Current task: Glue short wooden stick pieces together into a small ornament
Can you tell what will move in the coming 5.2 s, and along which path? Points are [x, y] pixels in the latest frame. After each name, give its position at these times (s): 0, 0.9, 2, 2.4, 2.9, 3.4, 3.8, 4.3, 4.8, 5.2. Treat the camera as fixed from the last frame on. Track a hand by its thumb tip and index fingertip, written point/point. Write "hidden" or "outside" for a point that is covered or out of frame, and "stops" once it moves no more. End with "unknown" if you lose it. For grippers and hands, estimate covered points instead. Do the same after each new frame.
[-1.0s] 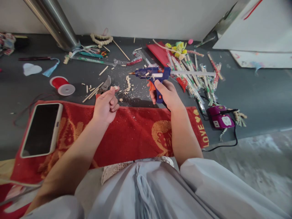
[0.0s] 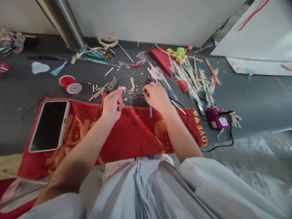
small wooden stick ornament: [124, 89] [124, 89] [131, 93] [131, 94] [132, 94] [133, 95] stops
left hand: [122, 87]/[125, 90] [122, 88]/[125, 92] [131, 90]/[128, 101] [131, 91]/[129, 99] [133, 92]/[129, 99] [136, 96]/[130, 100] [136, 95]/[134, 94] [132, 96]/[133, 92] stops
right hand: [145, 93]/[143, 92] [132, 92]/[131, 94] [133, 92]/[134, 95] [133, 93]/[134, 96] [133, 94]/[135, 95] [134, 98]/[131, 93] [134, 96]/[137, 94] [135, 95]/[136, 97] stops

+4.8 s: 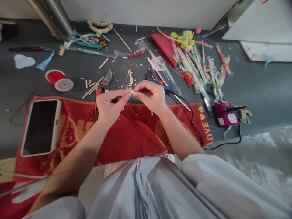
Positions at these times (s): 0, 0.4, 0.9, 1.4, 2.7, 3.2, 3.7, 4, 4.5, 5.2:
left hand: [130, 94]/[131, 90] [130, 94]/[131, 90] [128, 94]/[130, 90] [128, 95]/[129, 89] [129, 95]/[131, 89] [129, 95]/[132, 90] [130, 95]/[131, 92] [129, 95]/[131, 92] [129, 94]/[130, 91] [121, 84]/[124, 89]

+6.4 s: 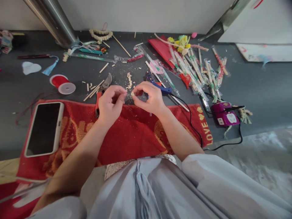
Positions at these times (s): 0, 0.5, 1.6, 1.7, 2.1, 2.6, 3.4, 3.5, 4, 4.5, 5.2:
blue hot glue gun: [155, 85] [155, 85] [155, 85] [155, 85] [155, 85] [155, 85] [155, 85] [155, 85] [151, 86] [152, 80] [148, 73]
small wooden stick ornament: [132, 94] [133, 93] [131, 94] [131, 94] [130, 94] [131, 95] [119, 88] [119, 88] [121, 88] [121, 89] [118, 86]
left hand: [125, 94]/[125, 94] [121, 88]/[118, 94] [130, 96]/[128, 96] [130, 97]/[128, 97] [133, 96]/[128, 97] [134, 97]/[129, 99] [119, 88]/[119, 93] [119, 88]/[120, 92] [121, 89]/[120, 93] [120, 90]/[120, 93] [118, 88]/[117, 92]
right hand: [133, 96]/[134, 96] [134, 96]/[134, 94] [132, 97]/[131, 95] [132, 97]/[130, 95] [130, 98]/[131, 95] [130, 101]/[132, 97] [147, 84]/[144, 82] [156, 84]/[151, 80] [157, 92]/[157, 83] [156, 87]/[156, 80] [151, 80]/[146, 93]

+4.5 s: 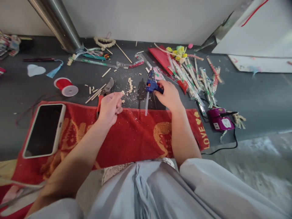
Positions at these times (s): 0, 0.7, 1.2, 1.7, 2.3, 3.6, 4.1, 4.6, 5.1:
left hand: [122, 94]/[122, 97] [120, 91]/[119, 96] [119, 91]/[118, 97] [120, 92]/[116, 99] [120, 92]/[116, 100] [120, 93]/[119, 98] [121, 90]/[118, 98] [118, 89]/[118, 96] [118, 88]/[118, 94]
right hand: [155, 92]/[156, 85] [152, 86]/[146, 97] [149, 88]/[147, 101] [150, 90]/[150, 103] [150, 90]/[151, 103] [151, 90]/[151, 103] [152, 90]/[152, 102] [153, 88]/[150, 99] [155, 93]/[155, 88]

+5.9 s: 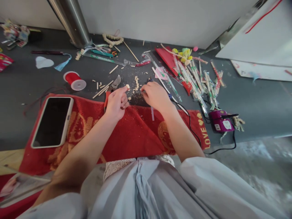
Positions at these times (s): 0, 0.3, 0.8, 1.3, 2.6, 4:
small wooden stick ornament: [128, 87] [127, 87] [128, 87] [136, 91] [134, 90] [139, 93]
short wooden stick piece: hidden hidden [134, 90] [142, 91] [141, 94] [140, 94]
left hand: [127, 86]/[128, 90] [127, 87]/[127, 91] [127, 87]/[128, 91] [136, 93]/[134, 95] [134, 90]/[132, 92] [140, 93]/[136, 97]
right hand: [144, 92]/[142, 92] [134, 92]/[134, 92] [136, 91]/[134, 92] [141, 92]/[142, 93] [142, 95]/[144, 93] [141, 95]/[146, 94]

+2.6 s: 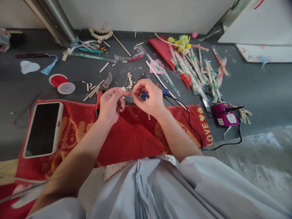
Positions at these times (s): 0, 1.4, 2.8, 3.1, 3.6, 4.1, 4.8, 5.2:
small wooden stick ornament: [124, 89] [129, 93] [130, 94] [129, 93] [130, 97] [132, 92] [132, 94] [132, 95]
left hand: [124, 89]/[122, 92] [130, 93]/[126, 97] [131, 95]/[125, 97] [131, 94]/[126, 96] [131, 98]/[127, 100] [131, 93]/[126, 92] [132, 96]/[128, 94] [132, 97]/[128, 94]
right hand: [134, 95]/[134, 92] [132, 95]/[136, 94] [132, 94]/[132, 96] [130, 97]/[134, 96] [131, 99]/[126, 95] [132, 93]/[129, 94] [131, 97]/[130, 97] [131, 99]/[130, 97]

